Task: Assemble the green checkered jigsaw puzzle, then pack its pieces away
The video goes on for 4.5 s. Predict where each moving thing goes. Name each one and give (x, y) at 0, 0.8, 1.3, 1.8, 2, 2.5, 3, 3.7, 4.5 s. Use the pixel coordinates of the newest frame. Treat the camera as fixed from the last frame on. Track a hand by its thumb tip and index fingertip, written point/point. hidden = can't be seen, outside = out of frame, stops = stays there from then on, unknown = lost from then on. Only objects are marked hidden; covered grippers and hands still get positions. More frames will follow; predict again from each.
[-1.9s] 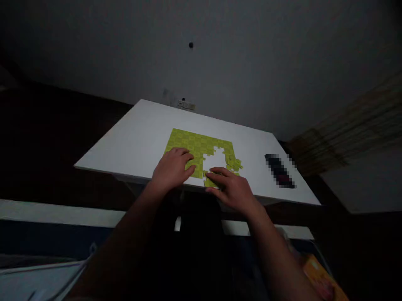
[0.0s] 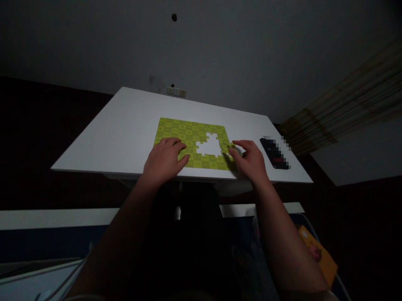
green puzzle edge section: (220, 164) (220, 164) (221, 163) (225, 165) (225, 165) (224, 165) (225, 164) (226, 165) (209, 164)
green jigsaw piece: (232, 150) (245, 151) stops
left hand: (186, 155)/(186, 149) (184, 155)/(185, 152) (204, 153)/(206, 153) (219, 154)/(222, 153) (220, 153)/(220, 155) (220, 155)/(221, 156) (221, 155)/(221, 157) (222, 155)/(222, 158) (221, 144)/(220, 145)
right hand: (229, 149)/(229, 143) (250, 154)/(250, 151) (225, 169)/(227, 158) (225, 170)/(228, 158) (227, 170)/(229, 160) (224, 171)/(227, 158) stops

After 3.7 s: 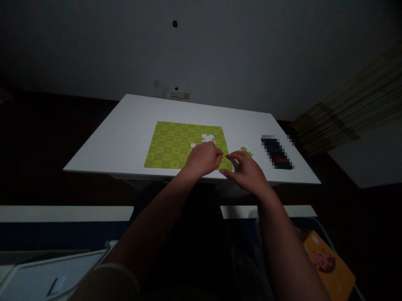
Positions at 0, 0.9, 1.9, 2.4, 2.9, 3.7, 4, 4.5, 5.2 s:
green puzzle edge section: (223, 165) (205, 164) stops
green jigsaw piece: hidden hidden (165, 129) (181, 147) stops
green jigsaw piece: hidden hidden (198, 153) (209, 147) (199, 142) (196, 146) (197, 146) (200, 146) (205, 139)
left hand: (220, 155)/(220, 158) (216, 144)/(217, 145) (170, 135)/(166, 145) (181, 153)/(178, 156) (177, 153)/(177, 154) stops

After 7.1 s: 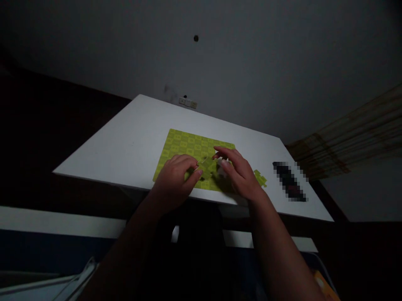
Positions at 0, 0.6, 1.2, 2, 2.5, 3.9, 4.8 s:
green jigsaw piece: (208, 167) (229, 164) (224, 167) (223, 167) (225, 167) (225, 167) hidden
green jigsaw piece: (259, 179) (259, 179) (259, 179) (259, 179) (259, 179) (243, 172) (228, 162)
left hand: (199, 169)/(197, 174) (220, 182)/(221, 174) (222, 182)/(223, 180) (221, 183)/(225, 179) (223, 187)/(230, 177) (228, 188)/(229, 189) (229, 188)/(227, 188)
right hand: (216, 162)/(208, 152) (232, 159)/(228, 152) (223, 170)/(215, 161) (221, 170)/(215, 157) (234, 152)/(227, 150) (241, 165)/(234, 163) (230, 158)/(224, 152)

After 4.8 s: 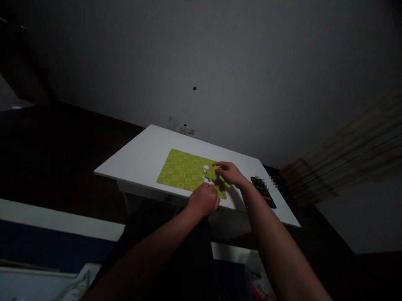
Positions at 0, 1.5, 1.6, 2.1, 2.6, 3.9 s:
green jigsaw piece: (212, 174) (220, 170) (218, 169) (214, 169) stops
right hand: (215, 172)/(211, 168) (221, 166)/(220, 165) (221, 169)/(216, 167) (213, 168)/(213, 165) (207, 173)/(214, 173) (207, 175)/(212, 168)

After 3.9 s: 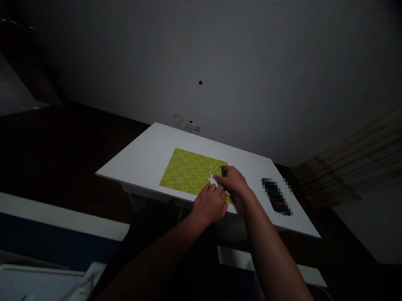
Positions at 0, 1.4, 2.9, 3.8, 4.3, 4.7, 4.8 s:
green jigsaw piece: (217, 171) (251, 186) (223, 177) (218, 169) (217, 169) stops
right hand: (213, 176)/(218, 168) (240, 169)/(240, 178) (223, 182)/(223, 178) (216, 170)/(217, 169) (213, 170)/(218, 169) (213, 174)/(217, 167) (214, 174)/(217, 168)

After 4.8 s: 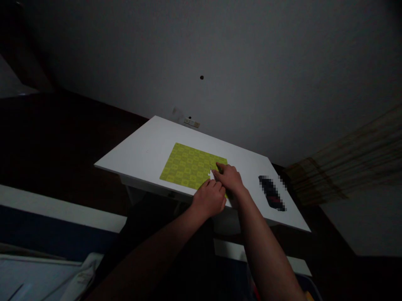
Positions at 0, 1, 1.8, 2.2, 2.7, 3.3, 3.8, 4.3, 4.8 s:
green jigsaw piece: (214, 165) (214, 166) (216, 167) (216, 166) (216, 165) (211, 144) (209, 146) (219, 167) (220, 168)
left hand: (223, 195)/(221, 192) (212, 173)/(216, 164) (213, 170)/(215, 165) (212, 169)/(216, 162) (212, 170)/(217, 161) (213, 148)/(210, 145) (212, 150)/(211, 142) (218, 166)/(216, 163) (217, 168)/(220, 164)
right hand: (213, 170)/(217, 164) (222, 161)/(217, 162) (221, 161)/(216, 161) stops

